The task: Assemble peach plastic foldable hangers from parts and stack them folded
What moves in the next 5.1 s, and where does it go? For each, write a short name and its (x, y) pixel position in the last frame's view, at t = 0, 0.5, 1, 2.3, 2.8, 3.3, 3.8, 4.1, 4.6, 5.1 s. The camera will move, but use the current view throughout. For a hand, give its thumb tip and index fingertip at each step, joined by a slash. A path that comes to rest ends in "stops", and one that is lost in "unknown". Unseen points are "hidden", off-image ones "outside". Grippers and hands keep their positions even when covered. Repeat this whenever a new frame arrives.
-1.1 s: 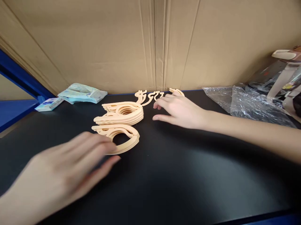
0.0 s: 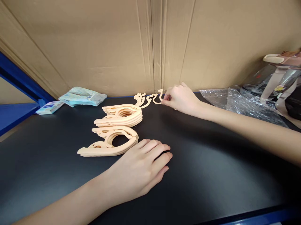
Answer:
peach hanger hook: (161, 96) (176, 153) (172, 154) (172, 154) (172, 154) (173, 169) (175, 162) (180, 164) (180, 161) (180, 161)
notched peach hanger end piece: hidden hidden hidden hidden hidden (151, 112) (174, 138) (185, 143) stops
notched peach hanger end piece: (147, 102) (147, 102) (147, 102) (147, 99) (149, 99) (157, 110) (182, 134) (187, 136) stops
left hand: (168, 165)/(171, 159) (170, 161)/(175, 147) (170, 161)/(173, 146) (168, 162)/(172, 146) (167, 162)/(171, 146) (174, 176)/(171, 159) (178, 164)/(167, 158) (192, 167)/(184, 147) (189, 166)/(184, 153) (187, 165)/(182, 156)
right hand: (164, 101)/(167, 106) (177, 155)/(184, 159) (162, 118)/(165, 119) (148, 109)/(143, 108) (148, 110)/(147, 110) (159, 125)/(161, 125) (194, 155)/(193, 158) (190, 120)/(184, 120) (174, 99)/(179, 92) (182, 95)/(181, 92)

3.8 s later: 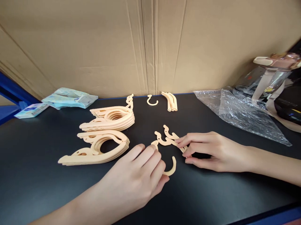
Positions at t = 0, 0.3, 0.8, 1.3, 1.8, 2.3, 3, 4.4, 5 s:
peach hanger hook: (167, 169) (173, 170) (173, 167) (173, 167) (172, 166) (173, 167) (173, 164) (175, 189) (174, 187)
curved peach hanger arm: hidden hidden hidden hidden (174, 101) (174, 101) (177, 102) (171, 132) (173, 131)
curved peach hanger arm: hidden hidden hidden hidden (178, 103) (177, 102) (181, 104) (169, 128) (170, 128)
notched peach hanger end piece: (167, 142) (178, 148) (178, 148) (178, 148) (178, 148) (178, 148) (178, 149) (190, 173) (191, 172)
notched peach hanger end piece: (175, 138) (180, 140) (180, 140) (180, 140) (180, 140) (180, 140) (180, 140) (189, 158) (191, 155)
left hand: (170, 172)/(159, 164) (184, 175)/(177, 152) (181, 173)/(177, 158) (179, 173)/(175, 161) (178, 172)/(176, 158) (178, 170)/(178, 156) (176, 167)/(177, 147) (181, 182)/(184, 157) (179, 176)/(180, 159)
right hand: (187, 160)/(186, 163) (182, 123)/(177, 123) (168, 100)/(173, 94) (176, 97)/(175, 93) (177, 98)/(178, 94) (175, 98)/(178, 93) (177, 101)/(178, 94) (179, 130)/(171, 124) (179, 132)/(176, 128)

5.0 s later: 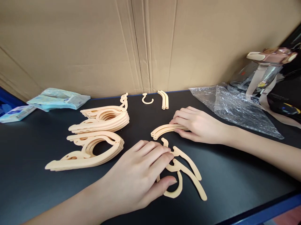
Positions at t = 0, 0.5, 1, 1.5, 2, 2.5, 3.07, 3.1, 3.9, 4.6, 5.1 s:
peach hanger hook: (169, 187) (165, 184) (165, 183) (169, 190) (181, 155) (187, 141) (188, 102) (188, 103) (182, 105) (178, 112) (173, 119)
curved peach hanger arm: (168, 129) (166, 130) (166, 130) (166, 130) (166, 130) (166, 130) (173, 132) (173, 132) (167, 184) (149, 188) (161, 167)
left hand: (175, 176)/(176, 158) (150, 147)/(158, 148) (149, 149)/(158, 151) (156, 164)/(162, 162) (154, 156)/(156, 171) (155, 149)/(157, 156) (154, 146)/(153, 146) (155, 146)/(153, 146) (151, 143)/(164, 149) (164, 153)/(161, 146) (156, 165)/(159, 176)
right hand: (175, 130)/(171, 127) (173, 147)/(172, 144) (174, 158)/(171, 153) (175, 160)/(176, 158) (172, 162)/(171, 157) (175, 147)/(170, 147) (186, 95)/(190, 112) (186, 95)/(189, 112) (178, 107)/(175, 115) (175, 124)/(173, 124) (172, 129)/(168, 127)

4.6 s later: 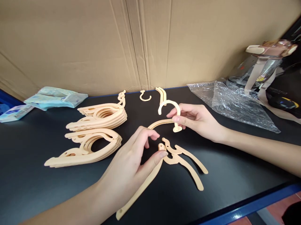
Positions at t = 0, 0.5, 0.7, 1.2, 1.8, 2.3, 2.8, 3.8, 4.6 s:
peach hanger hook: (174, 108) (169, 115) (170, 116) (168, 120) (168, 122) (169, 119) (169, 120) (167, 121) (160, 116)
curved peach hanger arm: (145, 182) (156, 162) (160, 160) (162, 156) (165, 155) (165, 153) (166, 153) (167, 152) (155, 155)
left hand: (161, 149)/(158, 142) (152, 160)/(155, 171) (156, 161)/(158, 170) (162, 159)/(167, 162) (161, 157)/(165, 160) (162, 158)/(168, 148) (163, 159)/(167, 150) (161, 159)/(167, 145) (168, 157)/(167, 149)
right hand: (170, 120)/(169, 120) (168, 125)/(164, 123) (169, 126)/(161, 122) (169, 129)/(156, 120) (168, 130)/(157, 122) (168, 129)/(165, 123) (168, 129)/(167, 125) (166, 136)/(170, 126) (167, 123)/(163, 117)

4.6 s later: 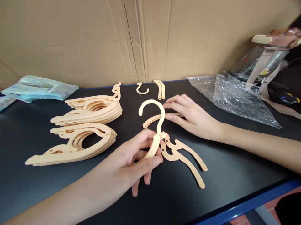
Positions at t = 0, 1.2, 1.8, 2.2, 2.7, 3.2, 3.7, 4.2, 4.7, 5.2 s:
peach hanger hook: (158, 109) (152, 121) (151, 119) (155, 122) (154, 117) (152, 116) (155, 116) (155, 116) (145, 117) (162, 111)
curved peach hanger arm: (151, 152) (134, 164) (131, 174) (131, 175) (134, 169) (135, 168) (137, 167) (138, 169) (143, 169) (170, 142)
curved peach hanger arm: (161, 116) (169, 137) (170, 142) (170, 142) (169, 143) (170, 142) (170, 142) (170, 135) (150, 113) (161, 105)
left hand: (165, 154)/(164, 145) (157, 133)/(141, 166) (159, 138)/(166, 141) (160, 141)/(168, 139) (161, 145)/(163, 155) (160, 138)/(164, 152) (161, 137)/(160, 160) (162, 138)/(162, 159) (165, 145)/(169, 157) (169, 156)/(169, 137)
right hand: (166, 118)/(160, 111) (165, 147)/(180, 138) (165, 153)/(179, 138) (164, 151)/(178, 138) (164, 152)/(182, 141) (165, 151)/(184, 140) (163, 151)/(186, 141) (160, 146)/(173, 131) (163, 151)/(154, 135) (166, 118)/(173, 116)

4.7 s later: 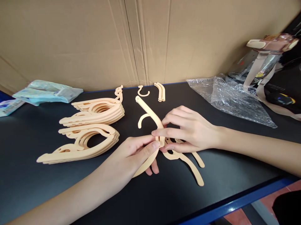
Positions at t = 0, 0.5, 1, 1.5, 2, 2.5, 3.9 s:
peach hanger hook: (146, 118) (163, 112) (165, 110) (165, 113) (166, 112) (165, 111) (164, 117)
curved peach hanger arm: (145, 166) (170, 141) (169, 123) (170, 125) (163, 127) (164, 126) (169, 135)
curved peach hanger arm: (151, 114) (162, 107) (162, 105) (162, 108) (165, 107) (161, 108) (159, 113)
notched peach hanger end piece: (185, 159) (185, 159) (185, 159) (185, 159) (161, 180) (162, 158) (151, 149)
left hand: (166, 144)/(169, 155) (169, 153)/(169, 137) (157, 140)/(154, 125) (159, 155)/(171, 141) (150, 153)/(163, 162) (153, 168)/(164, 153) (149, 148)/(149, 155)
right hand: (163, 150)/(156, 135) (166, 119)/(173, 117) (169, 108)/(173, 111) (171, 108)/(173, 110) (169, 142)/(170, 136) (165, 128)/(162, 123) (173, 140)/(170, 136)

